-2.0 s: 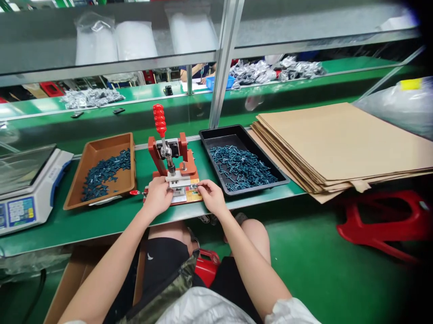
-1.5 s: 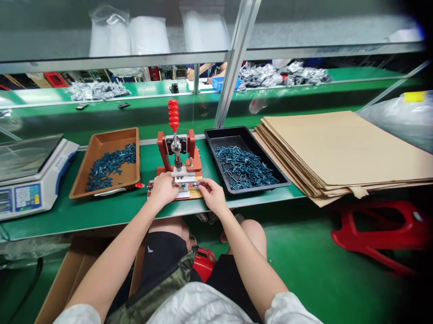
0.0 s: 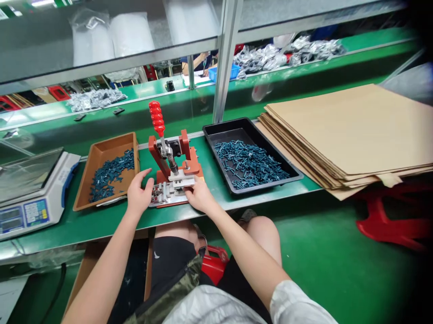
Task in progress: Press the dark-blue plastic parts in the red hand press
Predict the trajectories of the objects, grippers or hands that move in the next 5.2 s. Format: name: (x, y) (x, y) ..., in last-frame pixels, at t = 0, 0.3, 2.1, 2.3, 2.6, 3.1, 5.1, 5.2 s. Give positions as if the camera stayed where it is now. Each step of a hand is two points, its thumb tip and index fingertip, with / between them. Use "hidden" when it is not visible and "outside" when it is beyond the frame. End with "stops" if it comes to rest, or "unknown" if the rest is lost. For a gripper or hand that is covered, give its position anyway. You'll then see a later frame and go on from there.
small red-tipped clamp lever: hidden hidden (155, 191) (143, 190) stops
left hand: (149, 177)/(149, 168) (163, 176)/(162, 163) (160, 188)/(160, 183) (146, 183)/(158, 181) (143, 183)/(159, 184) (156, 212)/(143, 200) (111, 169)/(110, 174) (109, 174)/(109, 168)
right hand: (185, 187)/(176, 183) (187, 186)/(181, 180) (183, 189)/(176, 180) (185, 186)/(178, 179) (185, 185)/(181, 184) (191, 194)/(188, 195) (236, 153)/(232, 158) (227, 161)/(223, 157)

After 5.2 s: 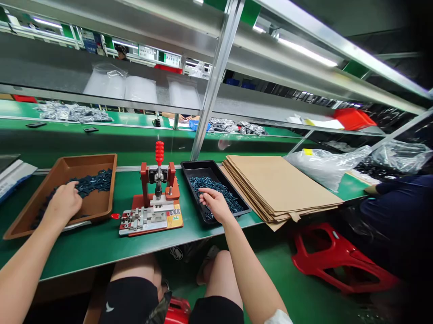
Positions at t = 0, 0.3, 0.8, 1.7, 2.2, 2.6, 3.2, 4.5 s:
red ribbed press lever: (160, 152) (160, 152) (160, 152) (160, 152) (160, 152) (160, 152) (160, 152) (167, 190)
dark-blue plastic part: (76, 184) (84, 193) (149, 209) hidden hidden hidden hidden hidden
thin dark-blue plastic part: (200, 193) (180, 210) (177, 212) hidden hidden hidden hidden hidden
left hand: (77, 192)/(79, 185) (80, 198)/(82, 192) (152, 213)/(153, 213) (159, 221)/(157, 213) (159, 220)/(157, 214) (158, 220)/(156, 215) (133, 200)/(132, 189) (179, 183)/(183, 177)
right hand: (202, 193)/(198, 190) (182, 212)/(180, 208) (181, 213)/(178, 213) (164, 213)/(162, 211) (161, 215)/(158, 210) stops

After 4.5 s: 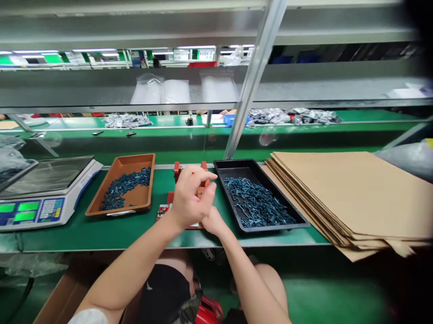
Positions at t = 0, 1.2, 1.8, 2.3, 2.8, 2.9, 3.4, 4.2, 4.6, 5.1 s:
red ribbed press lever: (200, 190) (203, 146) (194, 151) stops
small red-tipped clamp lever: hidden hidden (168, 206) (154, 207) stops
dark-blue plastic part: hidden hidden hidden hidden (153, 276) (128, 278) hidden hidden hidden hidden
dark-blue plastic part: hidden hidden hidden hidden hidden hidden hidden (122, 193) (117, 185) (185, 210)
thin dark-blue plastic part: hidden hidden hidden hidden hidden hidden hidden (245, 198) (213, 210) (213, 214)
left hand: (212, 183)/(217, 177) (202, 132)/(206, 135) (175, 205)/(174, 199) (162, 200)/(166, 198) (151, 262)/(159, 261) (130, 265)/(135, 266) (118, 209)/(119, 210) (123, 193)/(122, 193) (118, 186)/(120, 183) (186, 210)/(187, 212)

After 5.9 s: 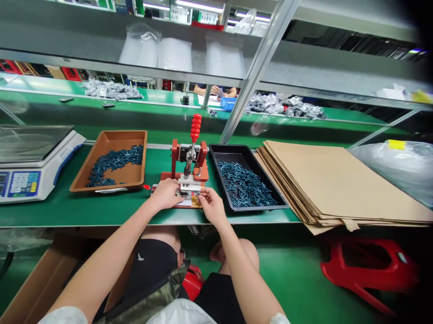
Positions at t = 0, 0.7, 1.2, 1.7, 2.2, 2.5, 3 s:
red ribbed press lever: (196, 127) (196, 127) (196, 127) (196, 127) (198, 129) (192, 159) (186, 115)
left hand: (183, 199)/(181, 194) (183, 198)/(183, 192) (174, 194)/(177, 187) (174, 176)/(172, 164) (207, 124)/(214, 123) (211, 166)/(209, 153) (209, 120)/(210, 119)
right hand: (200, 195)/(199, 192) (188, 193)/(184, 190) (189, 192)/(183, 189) (190, 190)/(185, 185) (191, 192)/(185, 189) (192, 192)/(185, 187) (193, 189)/(187, 189)

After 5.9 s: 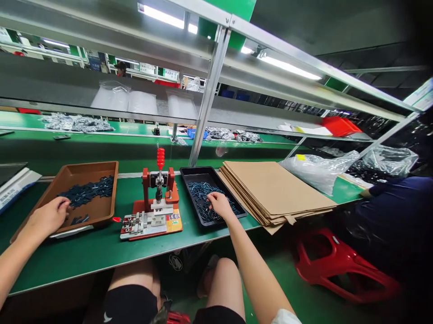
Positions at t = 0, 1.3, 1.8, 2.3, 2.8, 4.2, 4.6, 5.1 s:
red ribbed press lever: (160, 158) (160, 158) (160, 158) (160, 158) (160, 158) (164, 150) (163, 159) (163, 159)
dark-blue plastic part: (69, 206) (155, 220) (152, 219) hidden hidden hidden hidden hidden
thin dark-blue plastic part: (208, 197) (171, 218) hidden hidden hidden hidden hidden hidden
left hand: (76, 199)/(69, 205) (155, 218)/(154, 218) (158, 224)/(157, 218) (131, 203)/(128, 195) unknown
right hand: (208, 195)/(207, 199) (173, 219)/(172, 218) (161, 219)/(157, 213) (163, 218)/(157, 215) (165, 217)/(162, 211) (168, 215)/(163, 216) (167, 215)/(161, 212) (161, 218)/(157, 209)

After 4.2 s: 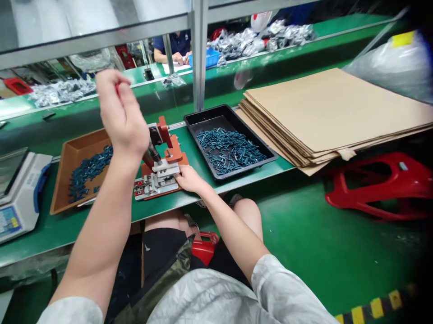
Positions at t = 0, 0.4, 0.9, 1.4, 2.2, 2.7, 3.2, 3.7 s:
red ribbed press lever: (120, 90) (125, 107) stops
thin dark-blue plastic part: hidden hidden hidden hidden hidden hidden (204, 150) (183, 175)
left hand: (130, 90)/(142, 90) (138, 162)/(124, 145) (125, 178)/(138, 176) (136, 190)/(133, 184) (125, 257)/(128, 253) (108, 178)/(95, 183) (97, 176)/(91, 183) (153, 182)/(156, 180)
right hand: (176, 175)/(171, 177) (175, 175)/(168, 174) (170, 179)/(164, 171) (175, 176)/(169, 176) (213, 158)/(210, 156) (214, 154)/(211, 154) (206, 151)/(206, 150) (183, 176)/(184, 175)

